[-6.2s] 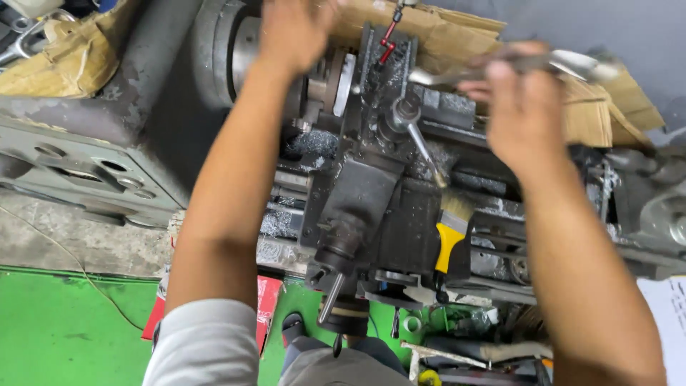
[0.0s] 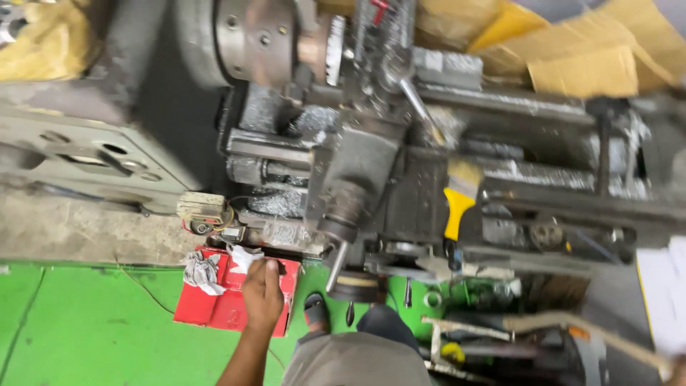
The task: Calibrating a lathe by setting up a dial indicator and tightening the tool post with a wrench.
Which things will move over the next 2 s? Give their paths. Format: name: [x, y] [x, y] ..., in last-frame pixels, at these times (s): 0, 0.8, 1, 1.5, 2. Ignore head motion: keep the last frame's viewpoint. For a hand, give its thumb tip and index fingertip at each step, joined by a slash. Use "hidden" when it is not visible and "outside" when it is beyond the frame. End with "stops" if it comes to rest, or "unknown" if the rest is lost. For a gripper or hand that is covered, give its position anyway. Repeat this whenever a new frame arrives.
left hand: [270, 265]/[281, 278] [356, 312]/[348, 318] [371, 313]/[368, 317] [353, 316]/[351, 314] [347, 314]/[349, 314]

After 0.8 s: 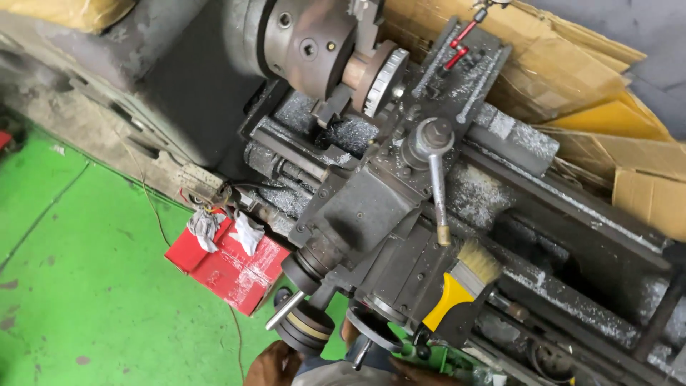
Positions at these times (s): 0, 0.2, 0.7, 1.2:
left hand: [303, 355]/[294, 355] [316, 365]/[312, 367] [297, 359]/[298, 353] [292, 353]/[296, 353]
right hand: [395, 363]/[391, 357] [373, 380]/[366, 361] [365, 344]/[362, 356] [392, 364]/[380, 363]

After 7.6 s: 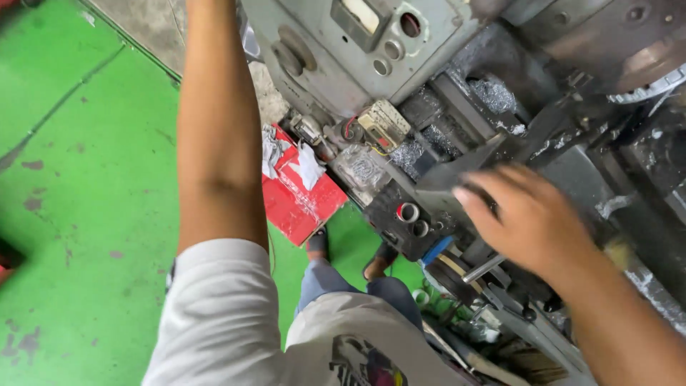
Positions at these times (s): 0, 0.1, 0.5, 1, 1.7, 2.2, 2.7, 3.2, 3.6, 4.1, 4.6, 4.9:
right hand: [462, 198]/[461, 178] [422, 153]/[433, 131] [376, 137]/[405, 118] [378, 135]/[405, 116] [362, 133]/[360, 129] [365, 125]/[368, 130] [341, 138]/[337, 123] [595, 375]/[589, 345] [565, 354]/[558, 347] [466, 327]/[459, 325] [496, 329]/[489, 314] [384, 143]/[403, 127]

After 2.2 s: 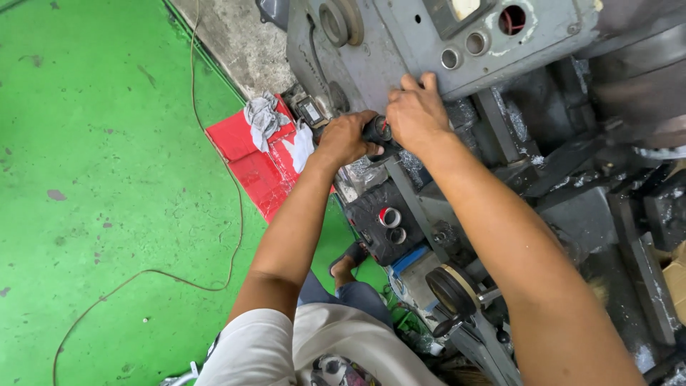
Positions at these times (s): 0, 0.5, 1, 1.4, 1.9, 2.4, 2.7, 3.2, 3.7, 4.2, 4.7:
left hand: [379, 154]/[377, 122] [374, 159]/[370, 125] [314, 255]/[312, 237] [374, 189]/[368, 168] [350, 221]/[345, 204] [380, 150]/[376, 102] [369, 147]/[367, 114] [367, 153]/[364, 119] [366, 153]/[363, 120] stops
right hand: [402, 118]/[401, 124] [396, 123]/[399, 105] outside/[576, 378] [530, 380]/[524, 372] [434, 339]/[426, 336] [535, 354]/[526, 337] [429, 140]/[451, 129] [411, 133]/[438, 127] [406, 127]/[434, 111] [391, 128]/[384, 120] [391, 129]/[386, 127]

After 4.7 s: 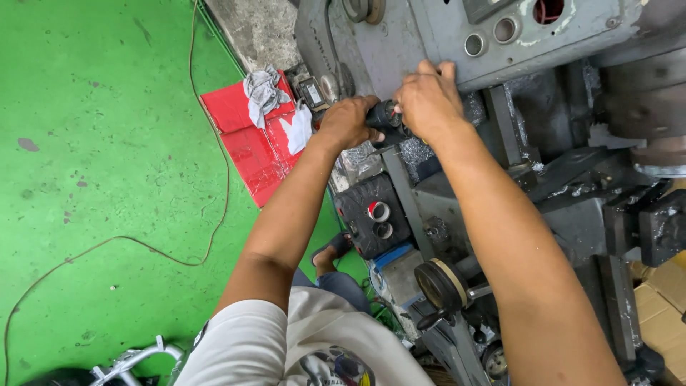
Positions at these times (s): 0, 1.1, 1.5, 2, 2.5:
gray carriage handwheel: [459, 306] [459, 306] [459, 306] [459, 306] [426, 291]
left hand: [380, 140]/[376, 111] [358, 137]/[352, 116] [327, 234]/[321, 223] [564, 287]/[531, 242] [561, 297]/[537, 259]
right hand: [408, 117]/[402, 115] [476, 256]/[470, 245] outside [455, 338]/[440, 329] [428, 292]/[416, 285]

